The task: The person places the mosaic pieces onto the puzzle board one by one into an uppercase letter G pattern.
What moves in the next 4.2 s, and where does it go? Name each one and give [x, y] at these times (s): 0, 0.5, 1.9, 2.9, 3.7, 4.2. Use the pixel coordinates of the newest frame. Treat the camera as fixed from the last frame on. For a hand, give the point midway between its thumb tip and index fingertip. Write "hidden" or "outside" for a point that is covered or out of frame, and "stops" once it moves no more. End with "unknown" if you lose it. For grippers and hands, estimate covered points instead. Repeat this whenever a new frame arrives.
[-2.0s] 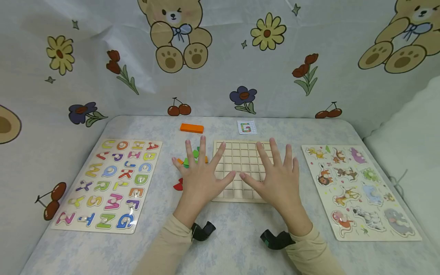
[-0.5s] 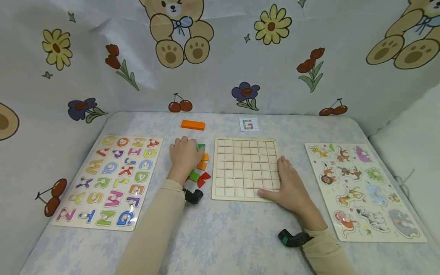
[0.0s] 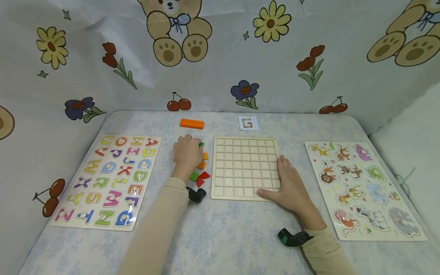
dark green quarter-circle tile: [201, 144] [201, 142] [240, 144] [255, 149] stops
left hand: [204, 145] [205, 143] [243, 144] [259, 148] [256, 149] [212, 155]

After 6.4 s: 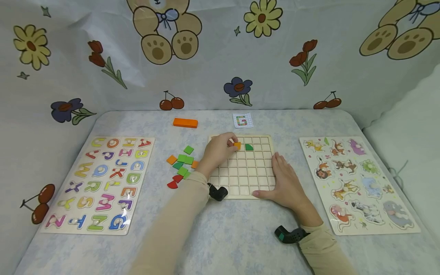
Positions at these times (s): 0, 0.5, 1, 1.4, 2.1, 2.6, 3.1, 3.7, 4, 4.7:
light green square tile: [188, 150] [188, 150] [188, 150] [188, 150] [188, 150] [191, 146] [204, 144] [229, 145] stops
left hand: [241, 146] [244, 146] [243, 148] [209, 143] [190, 150] [193, 148] [208, 144] [234, 144] [236, 145] [237, 147]

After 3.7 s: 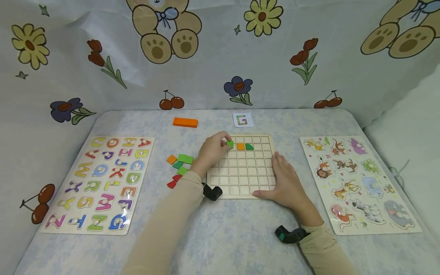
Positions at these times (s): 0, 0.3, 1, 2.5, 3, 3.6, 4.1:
dark green quarter-circle tile: [177, 164] [177, 164] [177, 164] [178, 165] [178, 164] [179, 163] [195, 155]
left hand: [234, 144] [236, 144] [237, 147] [180, 167] [183, 166] [185, 163] [200, 156]

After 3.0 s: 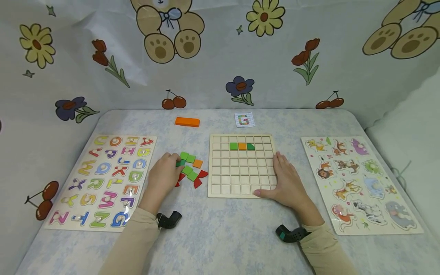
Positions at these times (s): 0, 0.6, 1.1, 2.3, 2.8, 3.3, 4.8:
dark green quarter-circle tile: [180, 163] [180, 161] [196, 154] [226, 145] stops
left hand: [184, 165] [186, 162] [202, 155] [231, 145] [231, 146] [222, 150] [192, 153]

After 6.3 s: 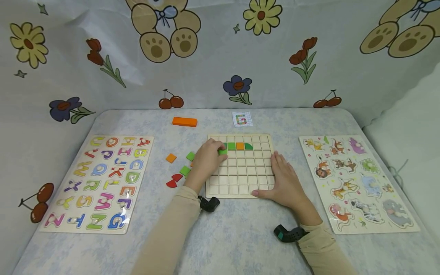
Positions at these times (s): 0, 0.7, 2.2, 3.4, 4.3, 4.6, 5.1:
orange square tile: [171, 158] [171, 158] [172, 157] [177, 156] [223, 156] stops
left hand: [230, 154] [230, 154] [177, 155] [182, 157] [228, 158] stops

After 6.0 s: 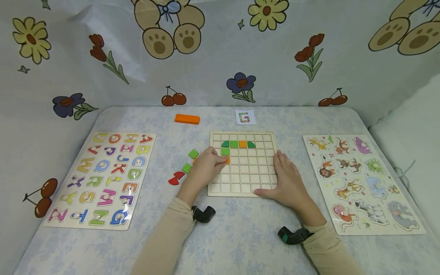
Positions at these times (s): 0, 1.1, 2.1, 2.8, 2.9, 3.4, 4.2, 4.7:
light green square tile: [193, 154] [191, 153] [226, 167] stops
left hand: [230, 161] [194, 155] [229, 168] [230, 171] [230, 171] [199, 171] [178, 181] [180, 182]

